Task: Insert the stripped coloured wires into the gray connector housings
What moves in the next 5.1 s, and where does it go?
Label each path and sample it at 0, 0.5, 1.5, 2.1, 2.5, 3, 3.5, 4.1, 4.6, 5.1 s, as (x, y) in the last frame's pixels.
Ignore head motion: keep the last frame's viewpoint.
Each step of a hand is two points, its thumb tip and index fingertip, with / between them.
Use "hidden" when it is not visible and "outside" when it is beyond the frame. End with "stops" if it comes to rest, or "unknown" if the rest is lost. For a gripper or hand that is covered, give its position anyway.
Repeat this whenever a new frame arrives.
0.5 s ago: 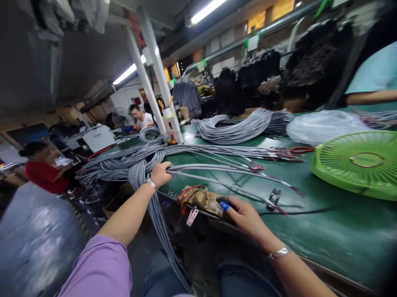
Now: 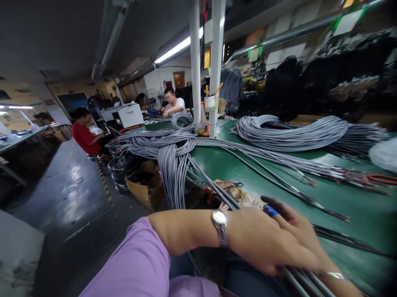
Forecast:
bunch of gray cables with stripped coloured wires: (288, 272) (195, 261) (200, 246) (210, 247) (209, 241) (211, 242) (215, 242) (218, 240) (212, 237) (207, 233)
left hand: (282, 266)/(288, 267) (207, 270)/(210, 282) (202, 254)/(205, 283) (220, 273)/(218, 266) (214, 258)/(217, 278) (213, 264)/(222, 270) (216, 262)/(223, 260) (217, 246)/(228, 241) (215, 249)/(223, 265) (211, 233)/(213, 251)

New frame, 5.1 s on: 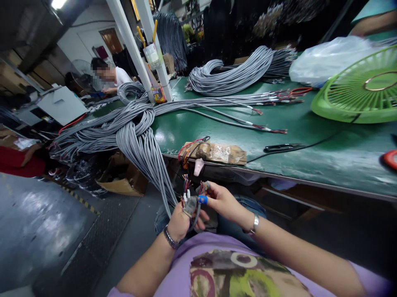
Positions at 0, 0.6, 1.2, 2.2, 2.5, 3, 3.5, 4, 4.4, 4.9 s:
bunch of gray cables with stripped coloured wires: (190, 203) (185, 199) (187, 201) (188, 199) (182, 199) (185, 195) (185, 198) (186, 195) (184, 193) (186, 183)
left hand: (195, 198)/(202, 211) (194, 193)/(198, 199) (197, 201)/(195, 208) (201, 200)/(197, 205) (192, 194)/(190, 205) (197, 194)/(194, 207) (194, 195)/(192, 207) (196, 194)/(194, 205) (193, 191)/(191, 200) (194, 182)/(191, 187)
right hand: (197, 199)/(199, 195) (194, 198)/(199, 201) (190, 197)/(196, 198) (190, 197)/(195, 198) (191, 188)/(196, 193) (193, 190)/(195, 192) (204, 178)/(203, 184) (193, 186)/(198, 190) (205, 173)/(202, 181) (203, 160)/(196, 168)

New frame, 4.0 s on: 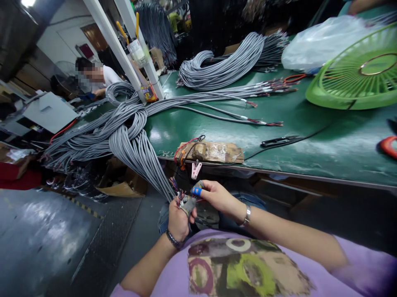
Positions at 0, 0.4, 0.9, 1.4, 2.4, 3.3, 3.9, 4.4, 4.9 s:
bunch of gray cables with stripped coloured wires: (185, 200) (183, 198) (184, 188) stops
left hand: (195, 198)/(194, 209) (191, 196)/(190, 205) (192, 187)/(190, 192) (195, 187)/(192, 192) (192, 188)/(190, 195) (192, 187)/(190, 194) stops
right hand: (191, 191)/(196, 194) (203, 175)/(200, 183) (199, 162)/(193, 171) (198, 160)/(193, 168) (198, 163)/(194, 171) (200, 158)/(192, 168) (198, 163)/(194, 169) (201, 161)/(196, 173) (200, 158)/(192, 168)

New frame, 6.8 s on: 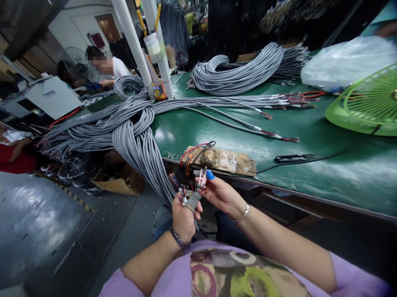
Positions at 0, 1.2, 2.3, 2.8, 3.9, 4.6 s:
right hand: (205, 172)/(200, 175) (211, 192)/(201, 197) (213, 185)/(207, 195) (208, 171)/(202, 182) (210, 169)/(198, 177) (208, 167)/(200, 175)

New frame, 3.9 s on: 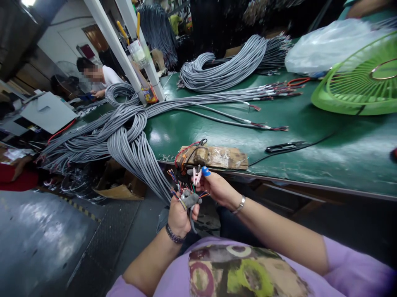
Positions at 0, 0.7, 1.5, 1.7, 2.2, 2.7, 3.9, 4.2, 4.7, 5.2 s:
bunch of gray cables with stripped coloured wires: (186, 196) (187, 195) (189, 203) (195, 208) (190, 204) (183, 202) (189, 194) stops
left hand: (196, 193)/(194, 200) (196, 192)/(195, 200) (199, 202)/(198, 208) (208, 209)/(206, 213) (200, 202)/(200, 209) (191, 197)/(194, 205) (198, 192)/(200, 198) stops
right hand: (202, 168)/(193, 176) (200, 166)/(194, 174) (200, 199)/(201, 201) (197, 202)/(200, 204) (195, 198)/(199, 201) (197, 197)/(201, 199) (201, 165)/(194, 174) (204, 164)/(193, 173) (202, 166)/(193, 174) (200, 169)/(194, 176)

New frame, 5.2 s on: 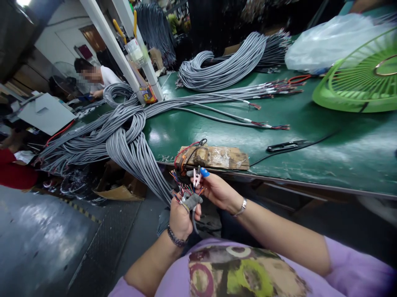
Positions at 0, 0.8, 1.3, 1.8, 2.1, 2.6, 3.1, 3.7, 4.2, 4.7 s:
left hand: (198, 194)/(199, 199) (196, 198)/(197, 204) (192, 194)/(192, 198) (195, 193)/(194, 198) (195, 198)/(194, 203) (196, 200)/(197, 208) (198, 199)/(199, 207) (196, 199)/(197, 204) (196, 199)/(197, 204) (197, 193)/(199, 197)
right hand: (200, 170)/(193, 177) (207, 164)/(194, 177) (199, 169)/(196, 179) (199, 170)/(193, 175) (203, 186)/(199, 193) (197, 196)/(202, 200) (194, 197)/(194, 200) (196, 194)/(201, 199) (205, 176)/(206, 182) (202, 167)/(196, 178)

